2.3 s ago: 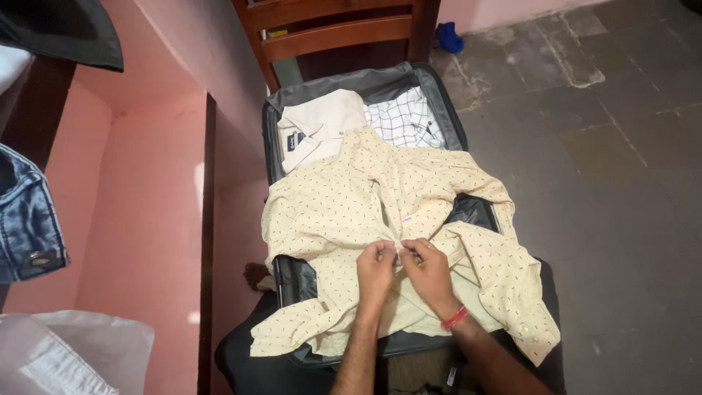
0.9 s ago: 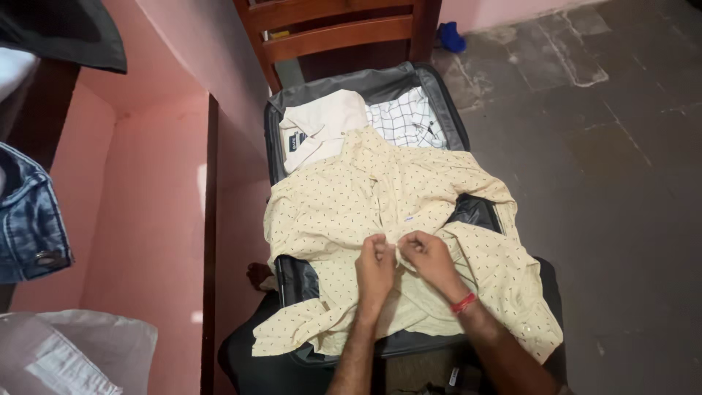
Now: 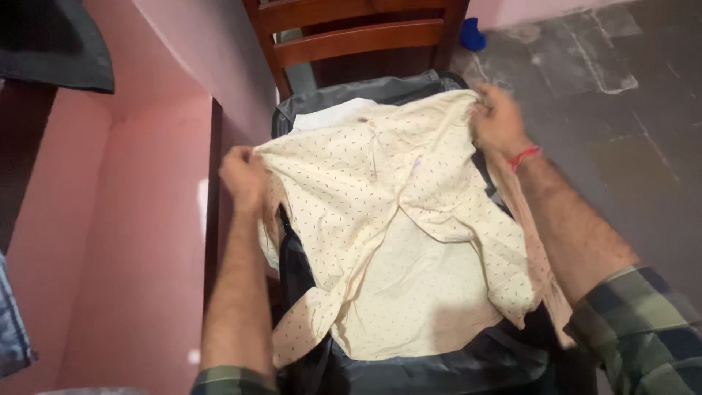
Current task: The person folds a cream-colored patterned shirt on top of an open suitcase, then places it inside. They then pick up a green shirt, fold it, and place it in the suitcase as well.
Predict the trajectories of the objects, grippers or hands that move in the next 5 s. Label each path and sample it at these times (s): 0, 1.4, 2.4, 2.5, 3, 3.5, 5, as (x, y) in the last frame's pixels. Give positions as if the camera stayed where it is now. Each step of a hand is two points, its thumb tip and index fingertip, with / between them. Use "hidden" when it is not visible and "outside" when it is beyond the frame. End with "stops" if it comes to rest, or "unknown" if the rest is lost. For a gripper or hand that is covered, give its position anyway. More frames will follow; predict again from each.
cream patterned shirt: (397, 219) (387, 237) (395, 263) (395, 262) (390, 259) (389, 248) (389, 255)
left hand: (256, 155)/(254, 150) (364, 344)/(352, 331) outside/(309, 374) outside/(312, 391) (387, 311)/(389, 302) (385, 285)/(388, 279) (393, 280)/(391, 273)
right hand: (469, 111)/(472, 93) (474, 333)/(500, 302) (530, 344)/(549, 323) (520, 365)/(550, 331) (409, 309)/(418, 291) (419, 278)/(422, 278) (404, 294)/(406, 288)

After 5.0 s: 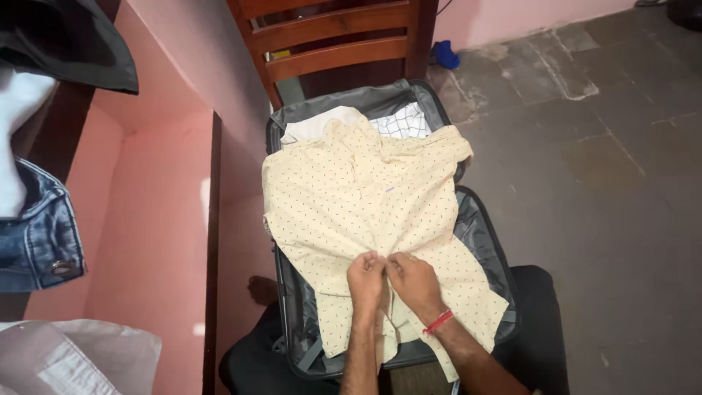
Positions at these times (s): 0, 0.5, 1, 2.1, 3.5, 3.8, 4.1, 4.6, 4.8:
cream patterned shirt: (375, 236) (375, 240) (378, 230) (370, 192) (371, 209) (374, 210) (372, 205) stops
left hand: (380, 258)/(379, 254) (373, 263)/(372, 257) (293, 180)/(292, 179) (326, 248)/(309, 246) (300, 347)/(303, 321) (321, 320)/(322, 320) (376, 247)/(375, 242) (378, 233)/(377, 235) (375, 230)/(375, 234)
right hand: (389, 265)/(390, 261) (400, 253)/(398, 253) (406, 153)/(409, 144) (438, 229)/(443, 211) (402, 321)/(389, 309) (414, 319)/(408, 297) (393, 253)/(395, 242) (383, 236)/(386, 229) (388, 237)/(390, 230)

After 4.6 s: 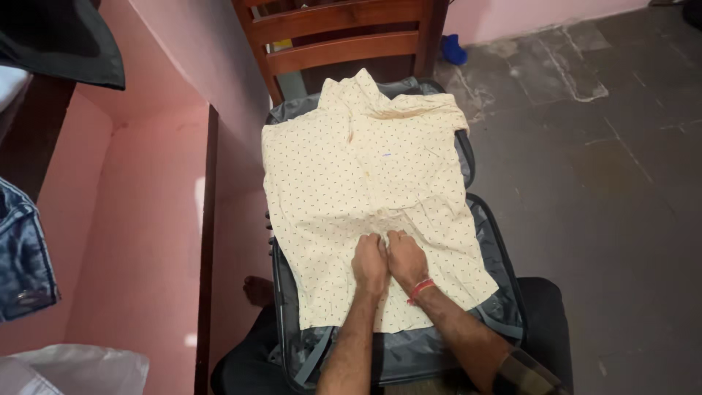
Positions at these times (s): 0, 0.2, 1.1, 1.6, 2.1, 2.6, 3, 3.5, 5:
left hand: (381, 241)/(380, 243) (378, 237)/(378, 242) (380, 248)/(379, 244) (381, 245)/(381, 241) (377, 246)/(377, 242) (372, 268)/(376, 266) (383, 288)/(387, 278) (392, 282)/(390, 282) (395, 282)/(395, 282)
right hand: (386, 243)/(390, 236) (391, 244)/(394, 237) (392, 250)/(391, 243) (390, 255)/(389, 247) (390, 245)/(388, 244) (400, 277)/(405, 273) (390, 295)/(397, 281) (421, 275)/(414, 265) (404, 281)/(408, 276)

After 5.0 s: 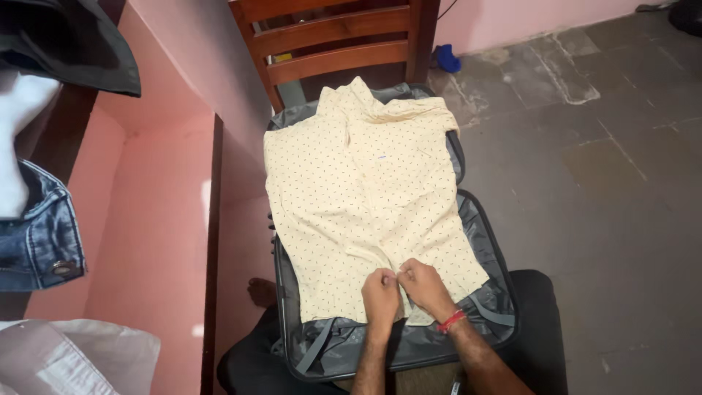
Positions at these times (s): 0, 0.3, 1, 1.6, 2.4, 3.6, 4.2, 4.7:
left hand: (391, 275)/(391, 275) (391, 278)/(393, 278) (392, 277)/(393, 266) (388, 275)/(392, 271) (395, 287)/(395, 290) (394, 290)/(394, 289) (393, 288)/(391, 286) (390, 287)/(389, 283)
right hand: (400, 274)/(404, 270) (400, 276)/(406, 269) (405, 264)/(404, 260) (410, 261)/(403, 256) (406, 291)/(406, 276) (402, 294)/(400, 284) stops

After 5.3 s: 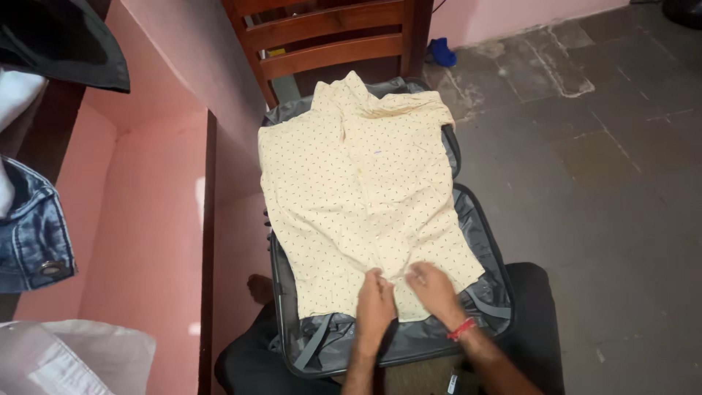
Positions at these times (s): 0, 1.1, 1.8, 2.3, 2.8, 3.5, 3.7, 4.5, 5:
cream patterned shirt: (366, 204) (379, 217) (380, 219) (379, 227) (393, 253) (386, 251) (384, 245) (443, 201) (434, 194)
left hand: (387, 284)/(381, 274) (296, 335)/(289, 319) (284, 350)/(295, 340) (321, 360)/(323, 354) (311, 388)/outside (306, 262)/(297, 265) (286, 206)/(281, 209) (341, 123)/(339, 127) (312, 140)/(316, 140)
right hand: (410, 274)/(415, 267) (504, 277)/(501, 275) (513, 280)/(516, 266) (519, 291)/(509, 275) (542, 321)/(543, 330) (453, 187)/(463, 166) (453, 156)/(456, 138) (606, 96)/(611, 89) (399, 266)/(396, 255)

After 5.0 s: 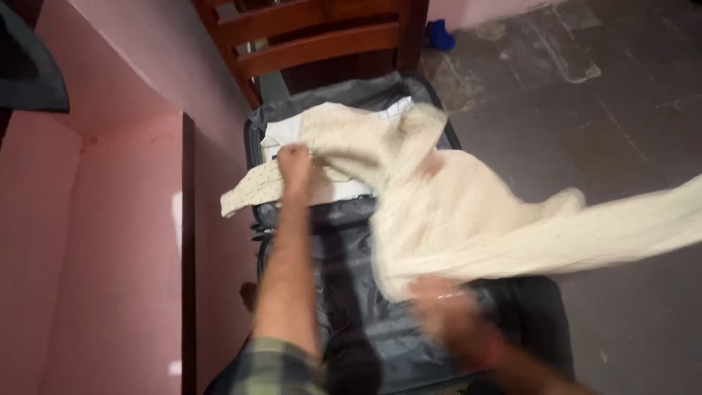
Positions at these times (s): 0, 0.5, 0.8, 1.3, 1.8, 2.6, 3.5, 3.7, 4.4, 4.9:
cream patterned shirt: (444, 208) (429, 227) (401, 233) (400, 255) (401, 259) (411, 311) (392, 257) (392, 257) (380, 258) (392, 263)
left hand: (304, 146)/(309, 145) (392, 255)/(368, 235) (304, 266)/(314, 268) (319, 318)/(327, 324) (296, 326)/(294, 318) (316, 269)/(298, 261) (235, 167)/(238, 166) (265, 173)/(247, 165) (226, 285)/(217, 278) (321, 343)/(311, 353)
right hand: (408, 307)/(404, 293) (349, 363)/(349, 351) (425, 306)/(430, 288) (511, 275)/(510, 263) (541, 267)/(550, 259) (472, 231)/(458, 217) (466, 140)/(474, 122) (477, 157)/(479, 136) (515, 311)/(530, 296) (535, 329)/(551, 308)

